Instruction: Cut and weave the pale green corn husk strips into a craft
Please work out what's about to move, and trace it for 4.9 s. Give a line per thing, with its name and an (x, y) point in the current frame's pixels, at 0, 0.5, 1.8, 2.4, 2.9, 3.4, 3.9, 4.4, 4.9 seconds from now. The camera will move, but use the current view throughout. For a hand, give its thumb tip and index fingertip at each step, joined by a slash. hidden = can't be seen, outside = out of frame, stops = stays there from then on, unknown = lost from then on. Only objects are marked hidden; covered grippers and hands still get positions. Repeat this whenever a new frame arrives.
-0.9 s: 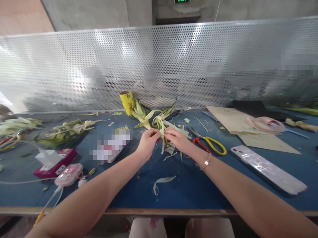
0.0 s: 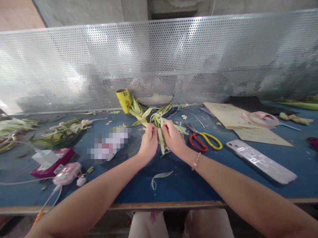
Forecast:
pale green corn husk strips: (160, 134) (160, 134) (160, 133) (158, 132) (159, 132) (167, 127) (161, 125) (157, 130) (155, 130)
left hand: (157, 129)/(156, 133) (154, 125)/(152, 130) (154, 126)/(153, 131) (150, 124)/(149, 130) (149, 121)/(148, 127) (153, 124)/(151, 128) (134, 118)/(134, 121) (136, 118)/(137, 122) (137, 117)/(137, 121)
right hand: (162, 126)/(164, 129) (164, 125)/(166, 130) (164, 124)/(165, 128) (163, 127)/(163, 130) (169, 121)/(169, 124) (183, 109)/(183, 113) (182, 111)/(182, 114) (174, 113)/(172, 119) (160, 127)/(162, 130)

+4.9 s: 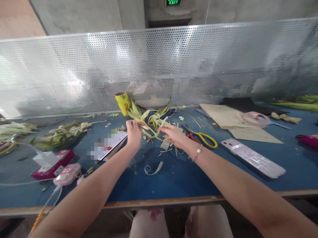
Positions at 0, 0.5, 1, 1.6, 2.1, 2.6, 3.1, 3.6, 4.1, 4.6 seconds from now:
pale green corn husk strips: (153, 131) (160, 127) (161, 125) (159, 126) (155, 129) (154, 127) (154, 126) (154, 126) (153, 127) (157, 127)
left hand: (135, 119)/(135, 122) (156, 131)/(157, 132) (158, 130)/(159, 130) (158, 125)/(156, 131) (156, 127)/(153, 132) (152, 126)/(149, 130) (151, 124)/(149, 127) (150, 124)/(146, 127) (149, 123)/(146, 127) (156, 123)/(153, 130)
right hand: (158, 128)/(159, 131) (163, 119)/(166, 126) (164, 118)/(166, 125) (162, 118)/(166, 126) (156, 128)/(158, 133) (157, 127)/(158, 132) (159, 124)/(161, 130) (158, 123)/(160, 129) (156, 125)/(160, 131) (158, 124)/(162, 132)

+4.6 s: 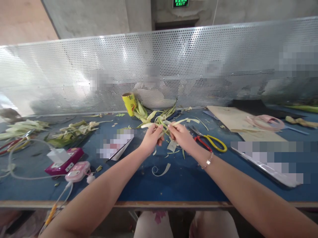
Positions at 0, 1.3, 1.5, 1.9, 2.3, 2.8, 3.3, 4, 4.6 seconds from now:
pale green corn husk strips: (164, 128) (163, 128) (165, 127) (163, 128) (169, 130) (160, 130) (169, 134) (173, 136) (172, 136)
left hand: (163, 124)/(160, 131) (162, 124)/(158, 131) (164, 125)/(159, 131) (161, 124)/(158, 133) (167, 129)/(169, 134) (150, 118)/(152, 125) (166, 129)/(165, 131) (173, 138)/(169, 142) (172, 139)/(168, 140)
right hand: (166, 125)/(170, 133) (165, 126)/(168, 132) (165, 124)/(169, 130) (165, 126)/(169, 131) (171, 125)/(176, 130) (171, 125)/(170, 130) (174, 124)/(172, 127) (177, 122)/(174, 124) (174, 121)/(173, 123)

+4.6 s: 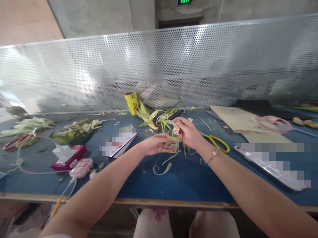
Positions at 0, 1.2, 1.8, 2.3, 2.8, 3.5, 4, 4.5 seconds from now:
pale green corn husk strips: (174, 136) (172, 129) (173, 132) (169, 130) (170, 132) stops
left hand: (174, 138)/(169, 139) (169, 131)/(165, 135) (169, 134)/(162, 136) (165, 130)/(161, 131) (169, 130)/(166, 132) (173, 138)/(170, 138) (168, 135)/(166, 136) (168, 136)/(164, 139)
right hand: (176, 121)/(175, 122) (182, 117)/(182, 120) (180, 121)/(180, 120) (170, 136)/(165, 123) (169, 131)/(168, 134) (169, 126)/(173, 135) (168, 134)/(168, 135) (173, 128)/(172, 128)

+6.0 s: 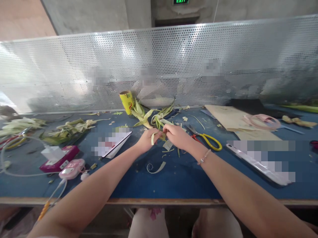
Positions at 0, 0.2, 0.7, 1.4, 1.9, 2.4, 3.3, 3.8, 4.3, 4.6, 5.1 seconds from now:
left hand: (163, 132)/(158, 140) (162, 132)/(157, 139) (162, 134)/(161, 138) (164, 137)/(159, 143) (163, 133)/(161, 136) (163, 133)/(161, 134) (160, 135)/(160, 132) stops
right hand: (168, 132)/(164, 134) (170, 126)/(166, 127) (167, 126)/(160, 127) (160, 129)/(162, 134) (164, 122)/(161, 124) (160, 129)/(164, 132) (162, 129)/(167, 129) (164, 126)/(169, 126) (163, 127)/(168, 127) stops

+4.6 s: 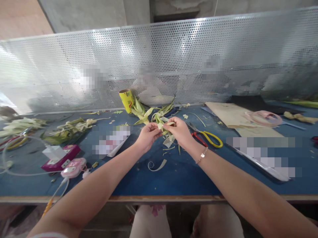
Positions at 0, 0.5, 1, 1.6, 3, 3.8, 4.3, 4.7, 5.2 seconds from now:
left hand: (164, 128)/(158, 128) (164, 128)/(159, 128) (163, 126)/(158, 129) (161, 125)/(157, 129) (156, 124)/(157, 129) (154, 124)/(152, 128) (159, 126)/(157, 131) (148, 121)/(148, 125) (154, 120)/(152, 123)
right hand: (162, 125)/(168, 125) (161, 125)/(166, 125) (164, 122)/(163, 129) (161, 128)/(158, 124) (158, 126)/(158, 128) (161, 122)/(158, 117) (173, 118)/(176, 105) (167, 118)/(159, 121) (163, 124)/(160, 122)

